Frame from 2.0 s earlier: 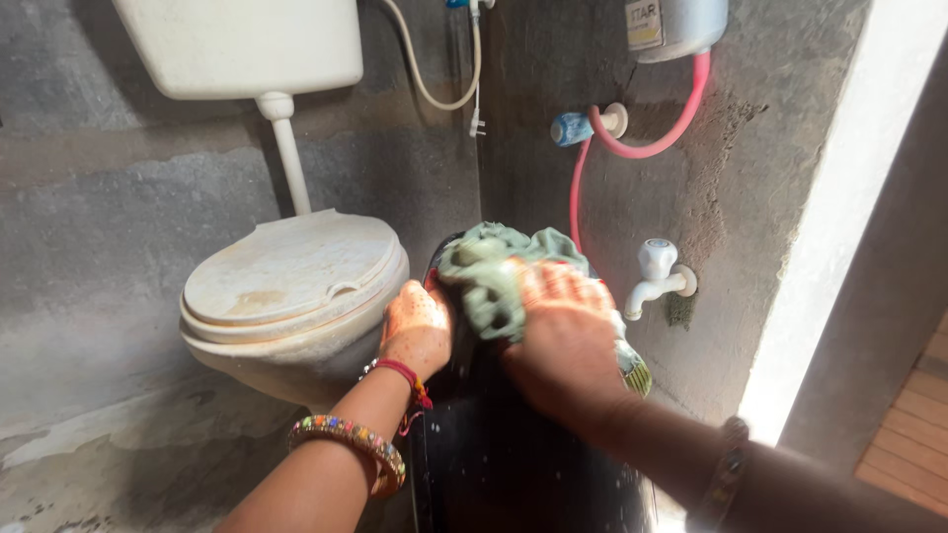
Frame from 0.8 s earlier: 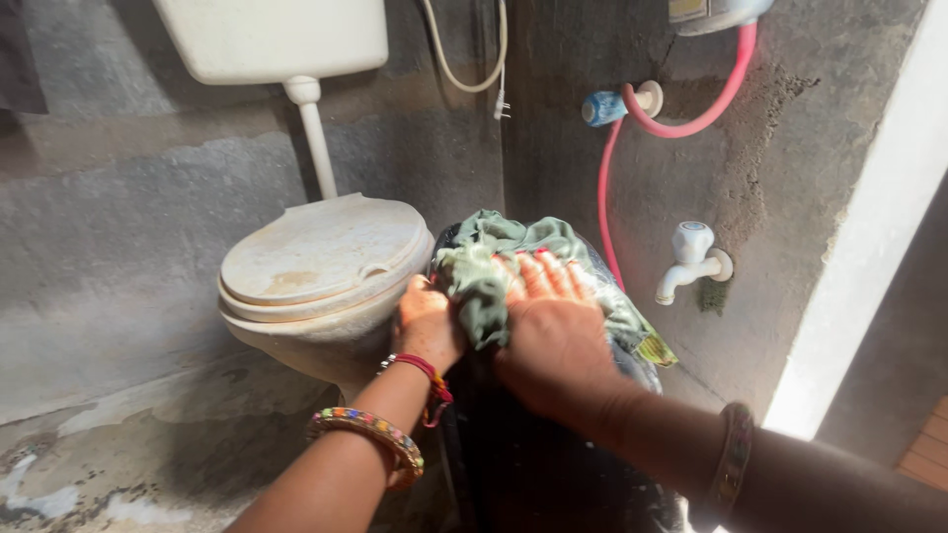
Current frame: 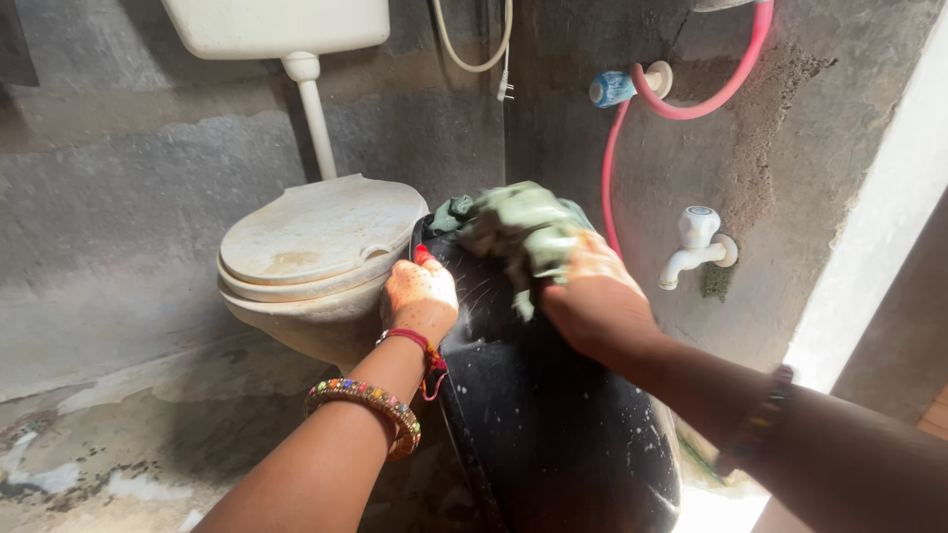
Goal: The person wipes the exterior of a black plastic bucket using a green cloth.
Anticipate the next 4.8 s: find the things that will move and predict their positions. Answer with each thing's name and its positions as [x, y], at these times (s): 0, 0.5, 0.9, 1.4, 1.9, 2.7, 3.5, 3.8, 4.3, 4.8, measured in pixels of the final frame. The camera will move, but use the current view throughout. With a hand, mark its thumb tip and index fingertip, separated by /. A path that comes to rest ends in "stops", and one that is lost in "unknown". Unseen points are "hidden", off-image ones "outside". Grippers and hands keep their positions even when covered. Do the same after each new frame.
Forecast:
green cloth: [526, 231] [508, 255] [548, 259] [557, 239] [509, 246] [564, 230] [571, 248] [515, 269] [526, 279] [552, 267]
left hand: [424, 252]/[415, 277] [453, 261]/[439, 276] [438, 249]/[428, 276] [425, 253]/[415, 284] [432, 251]/[426, 277] [438, 246]/[428, 272] stops
right hand: [553, 277]/[558, 245] [518, 315]/[522, 253] [559, 330]/[574, 280] [577, 287]/[578, 260] [535, 297]/[535, 228] [580, 274]/[579, 255] [582, 314]/[585, 290] [524, 328]/[529, 274] [523, 362]/[541, 263] [559, 337]/[556, 285]

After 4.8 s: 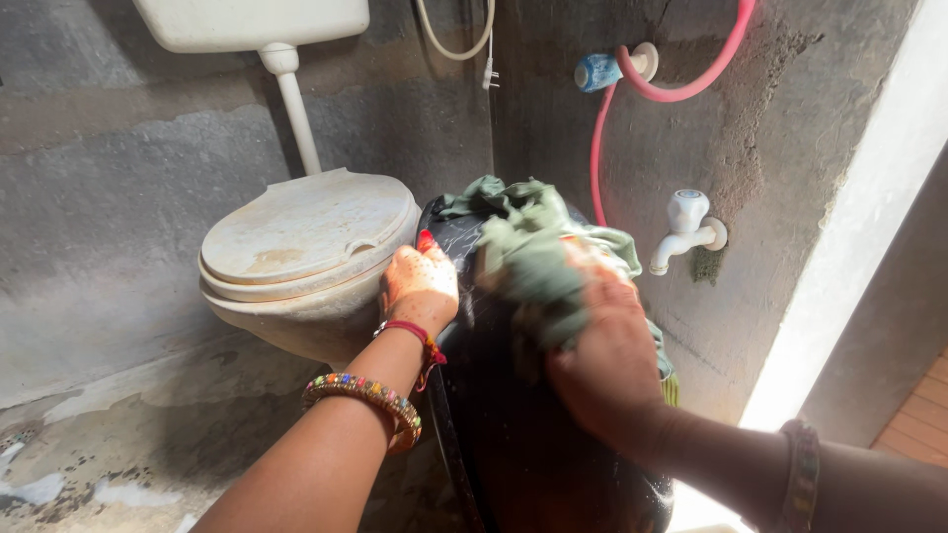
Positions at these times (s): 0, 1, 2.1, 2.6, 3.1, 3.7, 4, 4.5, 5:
green cloth: [541, 258] [527, 237] [529, 289] [546, 282] [548, 262] [534, 291] [550, 239] [541, 244] [523, 276]
left hand: [431, 243]/[418, 262] [434, 237]/[421, 261] [443, 232]/[430, 257] [447, 233]/[431, 257] [431, 229]/[424, 258] [450, 236]/[437, 257] stops
right hand: [549, 329]/[544, 276] [554, 288]/[554, 226] [522, 349]/[536, 266] [554, 341]/[567, 268] [567, 328]/[553, 276] [519, 343]/[541, 260] [574, 294]/[569, 287] [575, 304]/[571, 275] [507, 330]/[516, 256]

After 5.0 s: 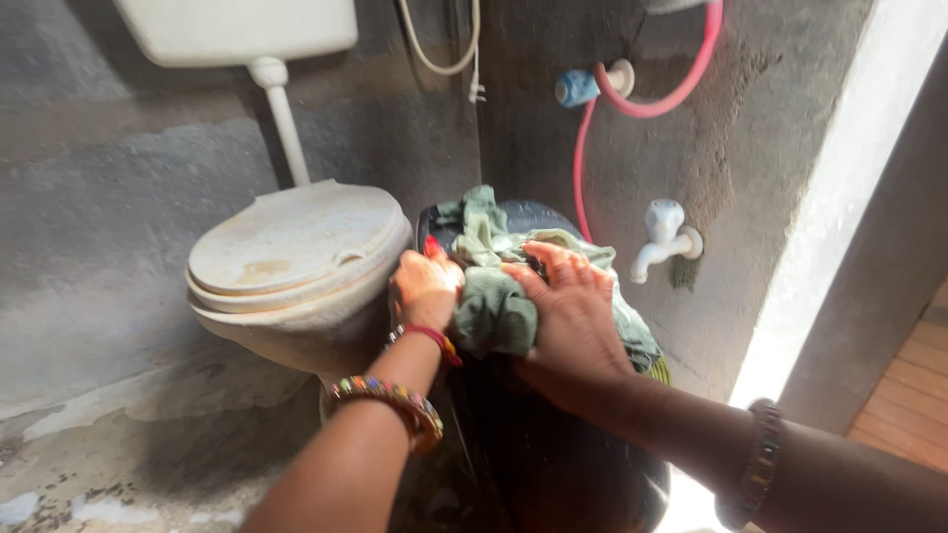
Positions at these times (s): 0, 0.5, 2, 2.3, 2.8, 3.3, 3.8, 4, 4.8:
black plastic bucket: [545, 392] [520, 366] [524, 349] [516, 337] [517, 313] [548, 333] [545, 378] [538, 391] [523, 380]
green cloth: [511, 281] [654, 255] [492, 188] [504, 284] [541, 227] [535, 273] [543, 271] [520, 287] [545, 260]
left hand: [448, 247]/[431, 267] [424, 277]/[406, 280] [429, 270]/[425, 281] [413, 269]/[420, 287] [420, 314]/[397, 303] [402, 306]/[391, 334] [423, 312]/[430, 335] [423, 318]/[426, 332] [420, 299]/[423, 326]
right hand: [496, 333]/[504, 263] [705, 209]/[675, 204] [473, 171]/[489, 159] [428, 384]/[455, 304] [551, 208]/[563, 187] [441, 346]/[432, 310] [457, 324]/[487, 281] [448, 360]/[471, 309] [539, 279]/[550, 275]

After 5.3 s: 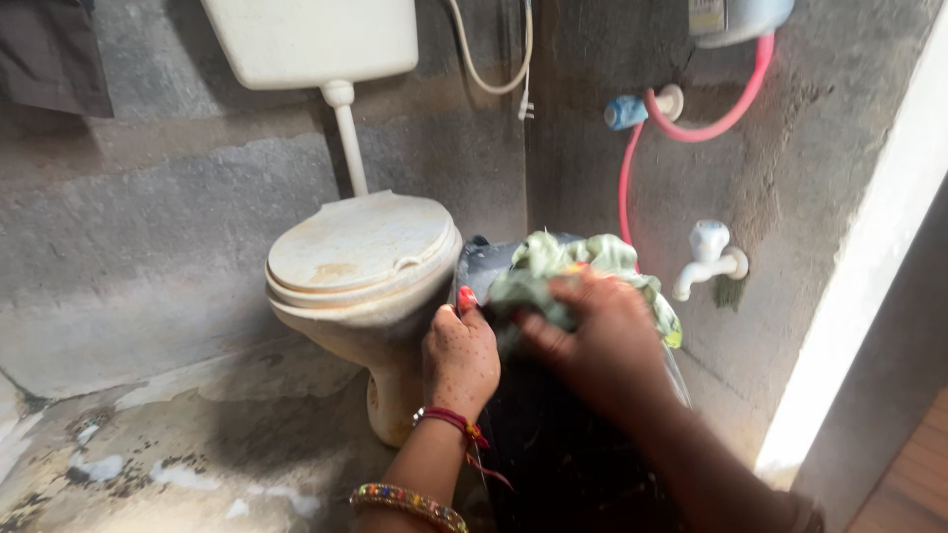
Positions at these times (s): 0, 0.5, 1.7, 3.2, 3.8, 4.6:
black plastic bucket: [575, 400] [608, 414] [592, 421] [593, 395] [570, 406] [576, 405]
green cloth: [560, 277] [560, 292] [608, 280] [521, 292] [554, 292] [516, 292]
left hand: [466, 297]/[464, 321] [498, 301]/[491, 308] [490, 289]/[488, 315] [477, 292]/[477, 322] [459, 303]/[461, 336] [468, 299]/[466, 324]
right hand: [530, 321]/[559, 288] [531, 345]/[548, 301] [583, 312]/[620, 295] [512, 348]/[529, 308] [523, 344]/[556, 312] [504, 342]/[524, 306]

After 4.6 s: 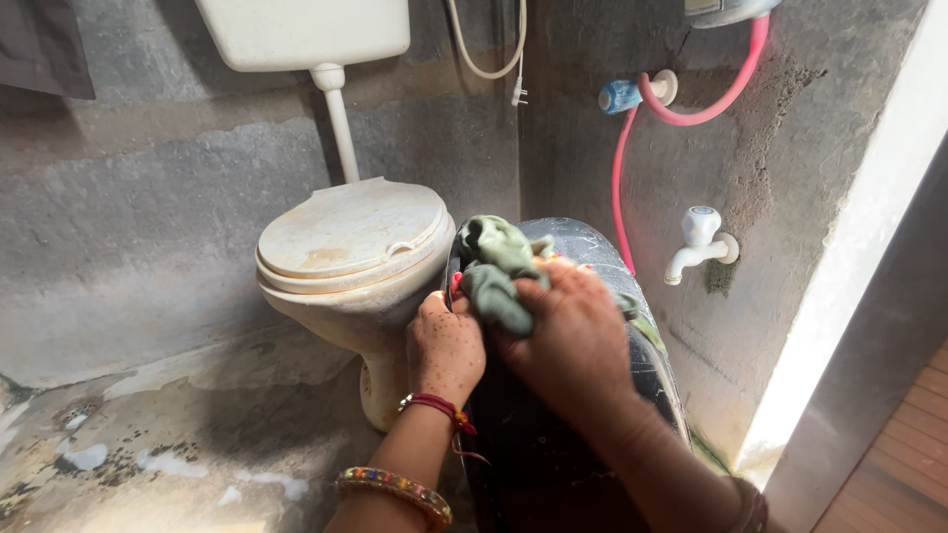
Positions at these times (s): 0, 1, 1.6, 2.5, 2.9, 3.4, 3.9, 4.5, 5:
green cloth: [507, 274] [594, 251] [588, 251] [546, 280] [591, 252] [526, 272] [547, 273] [592, 254] [611, 246]
left hand: [459, 282]/[456, 307] [462, 278]/[461, 303] [440, 284]/[442, 314] [458, 283]/[456, 310] [462, 289]/[463, 317] [464, 285]/[460, 313] [455, 286]/[452, 317] [462, 273]/[460, 302] [478, 278]/[472, 306]
right hand: [494, 324]/[514, 289] [578, 278]/[610, 269] [585, 272]/[596, 270] [516, 340]/[542, 296] [589, 274]/[593, 272] [506, 326]/[524, 281] [508, 332]/[538, 291] [570, 286]/[607, 273] [607, 265]/[612, 268]

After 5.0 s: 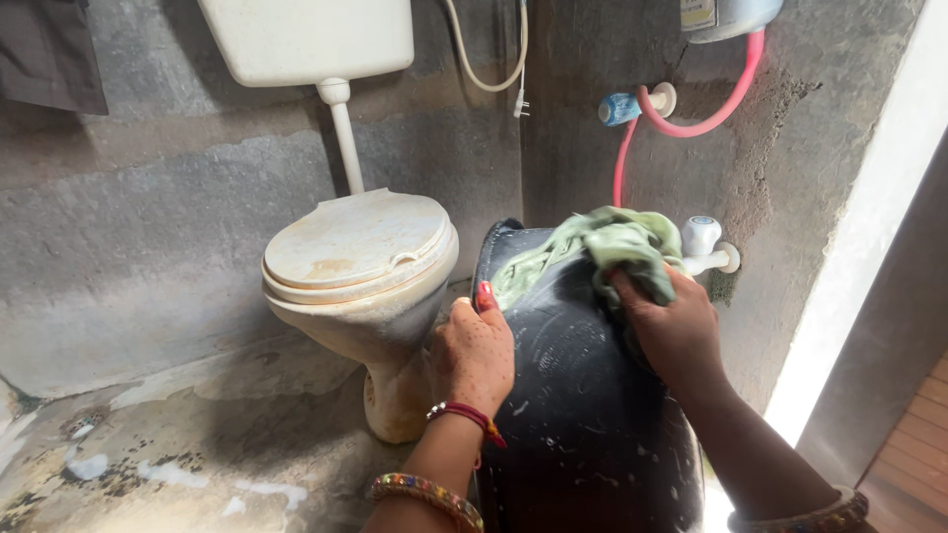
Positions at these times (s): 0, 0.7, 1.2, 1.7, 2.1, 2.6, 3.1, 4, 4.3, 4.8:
black plastic bucket: [585, 388] [580, 387] [570, 392] [584, 389] [584, 383] [575, 383] [568, 386] [571, 371] [576, 373] [560, 374]
green cloth: [615, 255] [609, 258] [546, 274] [547, 287] [619, 258] [569, 275] [515, 276] [564, 258] [575, 268] [551, 275]
left hand: [484, 287]/[478, 315] [475, 293]/[472, 321] [474, 297]/[469, 320] [494, 287]/[492, 312] [498, 287]/[493, 321] [478, 297]/[480, 323] [470, 307]/[470, 322] [469, 275]/[467, 282] [474, 262]/[472, 294] [451, 273]/[451, 297]
right hand: [612, 274]/[616, 277] [600, 280]/[610, 277] [526, 319]/[559, 280] [520, 375]/[528, 314] [605, 282]/[634, 273] [564, 275]/[578, 284] [481, 332]/[488, 285] [508, 290]/[501, 259] [509, 345]/[495, 326] [482, 337]/[468, 314]

